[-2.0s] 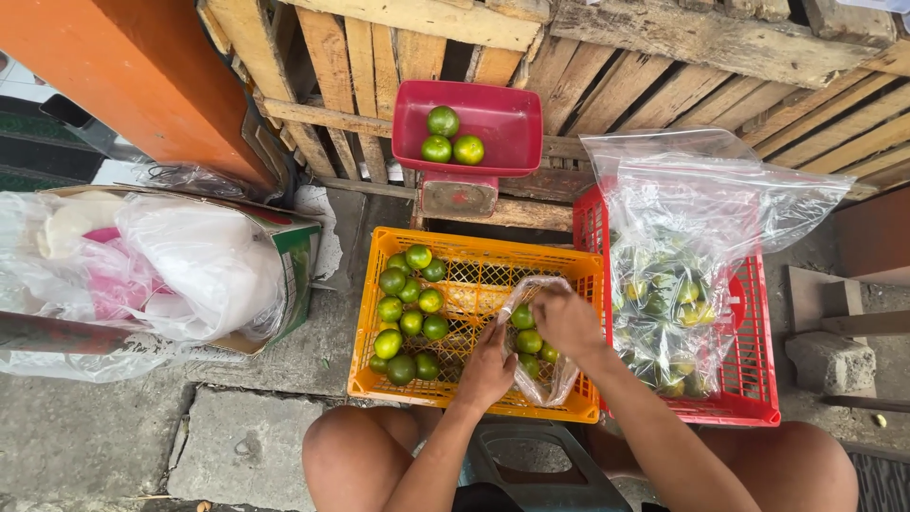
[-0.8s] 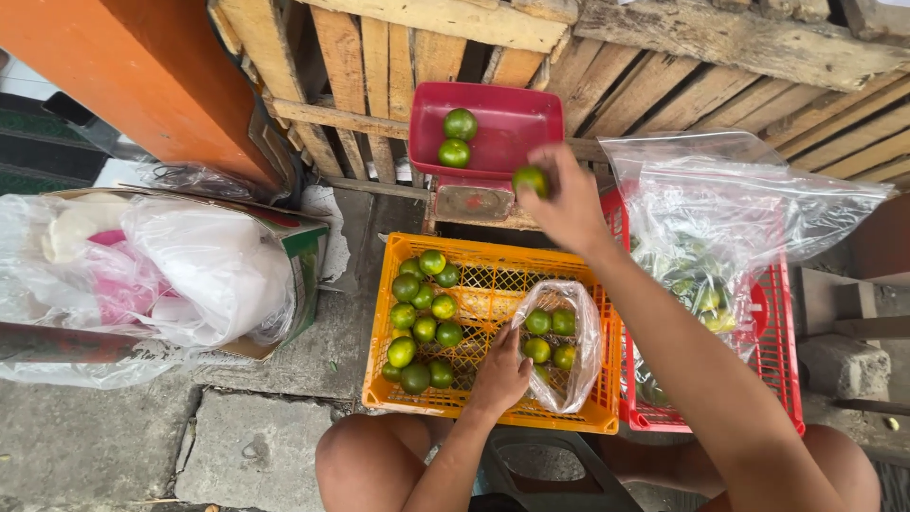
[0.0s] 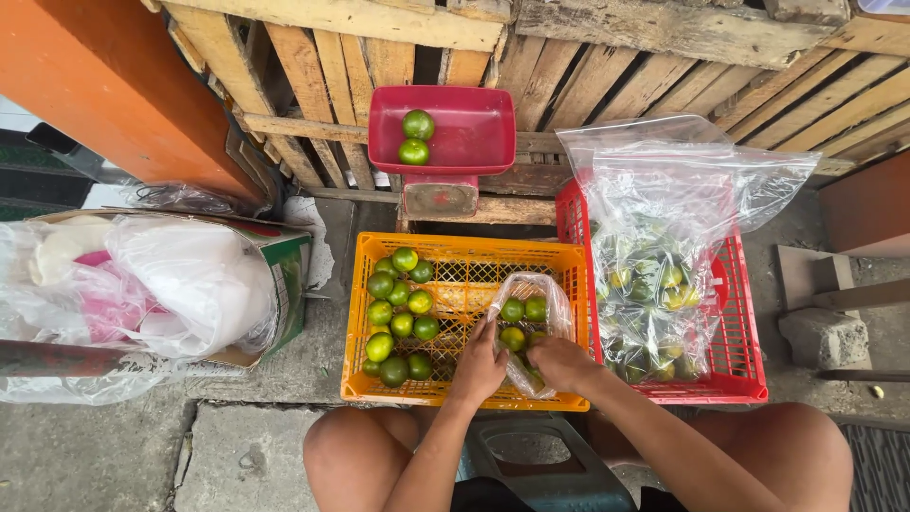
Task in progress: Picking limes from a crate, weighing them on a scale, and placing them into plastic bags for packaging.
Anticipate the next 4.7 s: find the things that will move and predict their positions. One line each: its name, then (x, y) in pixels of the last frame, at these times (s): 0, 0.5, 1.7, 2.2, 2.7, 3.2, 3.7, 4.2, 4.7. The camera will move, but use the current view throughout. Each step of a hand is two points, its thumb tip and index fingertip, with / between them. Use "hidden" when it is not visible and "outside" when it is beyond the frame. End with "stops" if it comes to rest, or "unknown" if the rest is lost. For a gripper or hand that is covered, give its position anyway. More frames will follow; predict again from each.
green lime: (418, 125) (418, 125) (526, 307) (529, 311) hidden hidden hidden hidden hidden
green lime: (414, 152) (414, 152) (414, 152) (414, 152) (414, 152) (412, 144) (507, 284) hidden hidden
right hand: (543, 371)/(536, 371) (447, 174)/(451, 164) (521, 323)/(532, 314) (530, 307)/(528, 295) (434, 153)/(430, 140) (399, 161)/(406, 131) (501, 300)/(511, 273) (536, 352)/(521, 339) (525, 396)/(523, 382)

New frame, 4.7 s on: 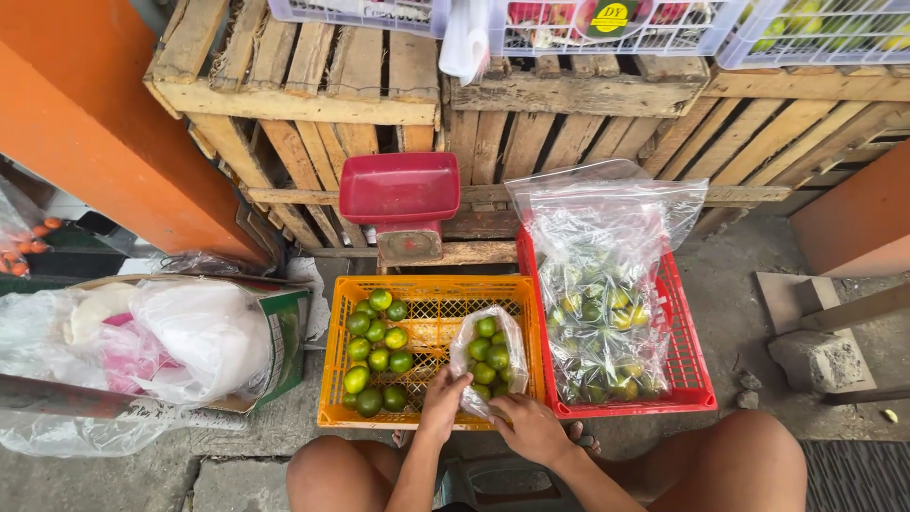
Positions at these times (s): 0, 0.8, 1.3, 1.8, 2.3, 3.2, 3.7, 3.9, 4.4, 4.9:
clear zip bag of limes: (489, 360) (470, 375) (474, 379) (477, 396) (476, 399) (482, 403) (484, 405) (482, 405) (477, 404) (484, 403)
left hand: (472, 374)/(463, 362) (424, 367)/(424, 341) (431, 385)/(433, 380) (425, 390)/(423, 396) (434, 402)/(429, 403) (430, 426)/(432, 406) (412, 418)/(402, 431) (413, 413)/(408, 403) (411, 416)/(402, 421) (418, 427)/(414, 422)
right hand: (491, 418)/(490, 406) (488, 346)/(485, 344) (520, 361)/(511, 338) (541, 372)/(532, 359) (526, 390)/(518, 385) (527, 396)/(530, 380) (557, 383)/(552, 379) (564, 382)/(556, 363) (534, 401)/(530, 393) (566, 394)/(564, 383)

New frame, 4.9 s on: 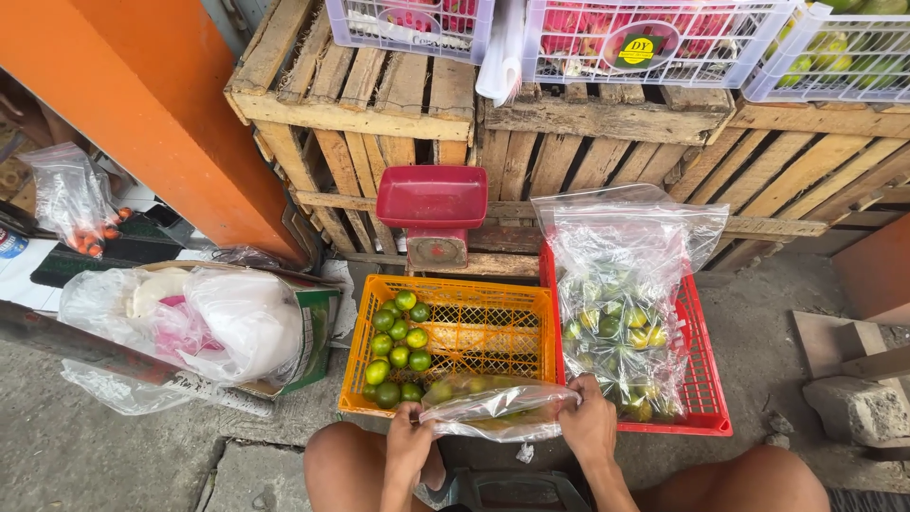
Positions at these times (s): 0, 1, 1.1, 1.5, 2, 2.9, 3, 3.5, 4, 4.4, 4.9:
left hand: (428, 423)/(424, 418) (427, 421)/(429, 413) (421, 418)/(426, 411) (436, 404)/(437, 397) (421, 406)/(422, 395) (422, 404)/(421, 391) (421, 402)/(425, 398) (439, 417)/(445, 402) (438, 419)/(430, 419) (395, 406)/(396, 398) (392, 399)/(396, 387)
right hand: (574, 405)/(573, 393) (561, 403)/(552, 388) (561, 407)/(550, 389) (572, 400)/(565, 386) (581, 397)/(574, 370) (590, 394)/(586, 388) (584, 393)/(584, 388) (575, 398)/(556, 383) (570, 394)/(557, 377) (558, 399)/(551, 379) (562, 405)/(555, 382)

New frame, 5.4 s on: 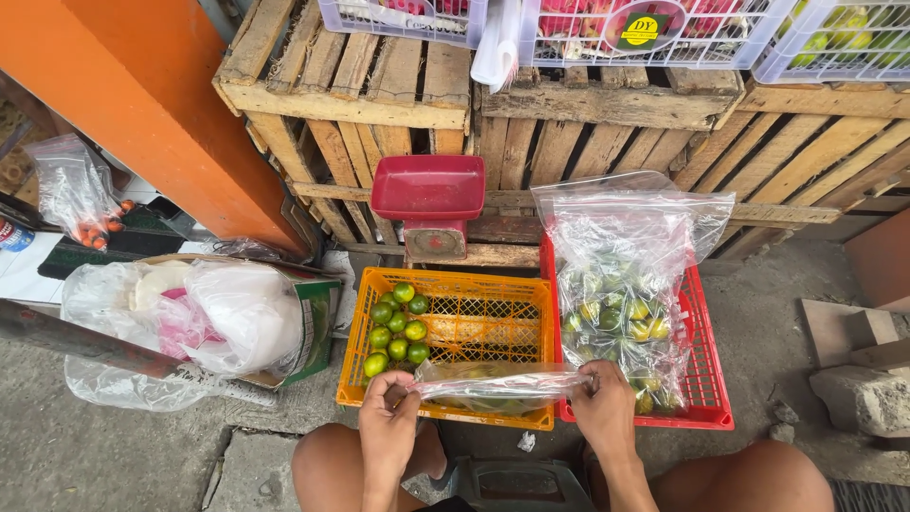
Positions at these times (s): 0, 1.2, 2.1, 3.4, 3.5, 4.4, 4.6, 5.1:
clear zip bag of limes: (498, 387) (479, 376) (498, 391) (495, 390) (495, 389) (477, 376) stops
left hand: (414, 394)/(412, 381) (387, 348)/(393, 341) (425, 398)/(420, 393) (402, 377)/(405, 370) (401, 376)/(403, 369) (400, 374)/(400, 363) (398, 378)/(401, 368) (375, 374)/(385, 363)
right hand: (587, 390)/(583, 377) (567, 345)/(564, 323) (595, 375)/(592, 362) (605, 370)/(607, 365) (610, 368)/(614, 366) (547, 380)/(547, 374) (543, 386)/(544, 375) (569, 382)/(564, 367)

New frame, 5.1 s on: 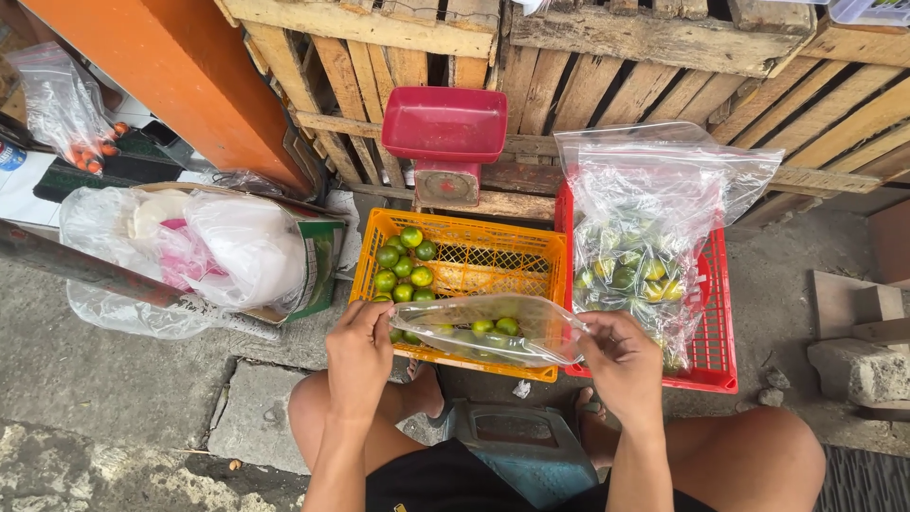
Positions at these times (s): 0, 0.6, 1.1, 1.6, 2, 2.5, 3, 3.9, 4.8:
clear zip bag of limes: (488, 329) (497, 346) (494, 344) (493, 340) (496, 339) (495, 331) (496, 330) (491, 336) (493, 326)
left hand: (382, 315)/(392, 304) (386, 347)/(404, 344) (388, 339)/(397, 332) (392, 330)/(403, 314) (382, 333)/(401, 319) (395, 322)/(398, 318) (390, 319)/(389, 315) (405, 326)/(385, 284) (436, 314)/(439, 316)
right hand: (581, 336)/(578, 321) (613, 341)/(617, 330) (604, 342)/(598, 330) (594, 343)/(591, 328) (615, 340)/(608, 326) (608, 332)/(607, 320) (602, 338)/(593, 331) (570, 347)/(573, 317) (531, 326)/(531, 319)

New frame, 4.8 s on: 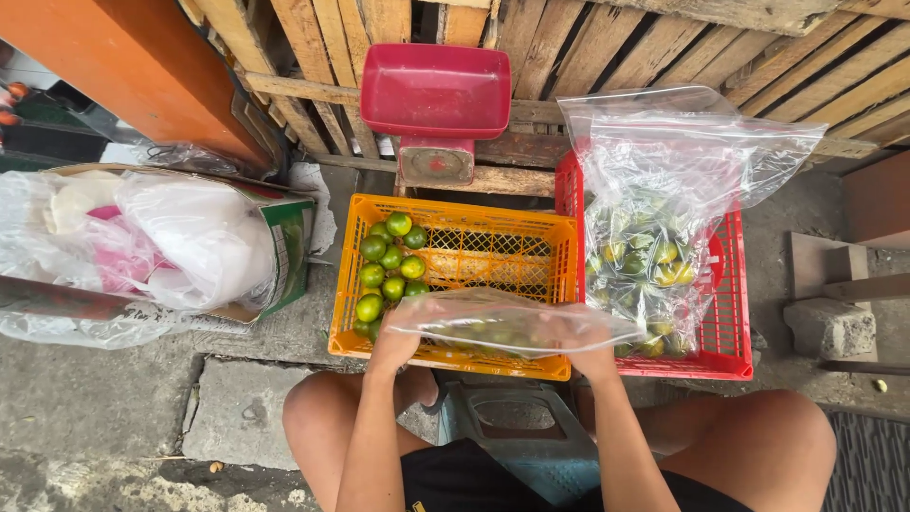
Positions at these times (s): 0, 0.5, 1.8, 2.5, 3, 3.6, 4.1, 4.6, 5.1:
clear zip bag of limes: (500, 324) (493, 311) (486, 307) (500, 312) (659, 282) (671, 257) (659, 260) (654, 267) (657, 280)
left hand: (437, 315)/(440, 316) (403, 279)/(418, 283) (407, 286)/(408, 285) (443, 295)/(445, 322) (564, 285)/(586, 290) (634, 198)/(614, 209) (672, 348)/(700, 302) (657, 326)/(677, 293) (626, 310)/(634, 304)
right hand: (542, 322)/(541, 313) (583, 275)/(589, 273) (537, 320)/(548, 282) (565, 304)/(567, 298) (822, 278)/(832, 259) (787, 185)/(787, 185) (745, 179)/(740, 187) (731, 285)/(764, 268) (668, 336)/(687, 314)

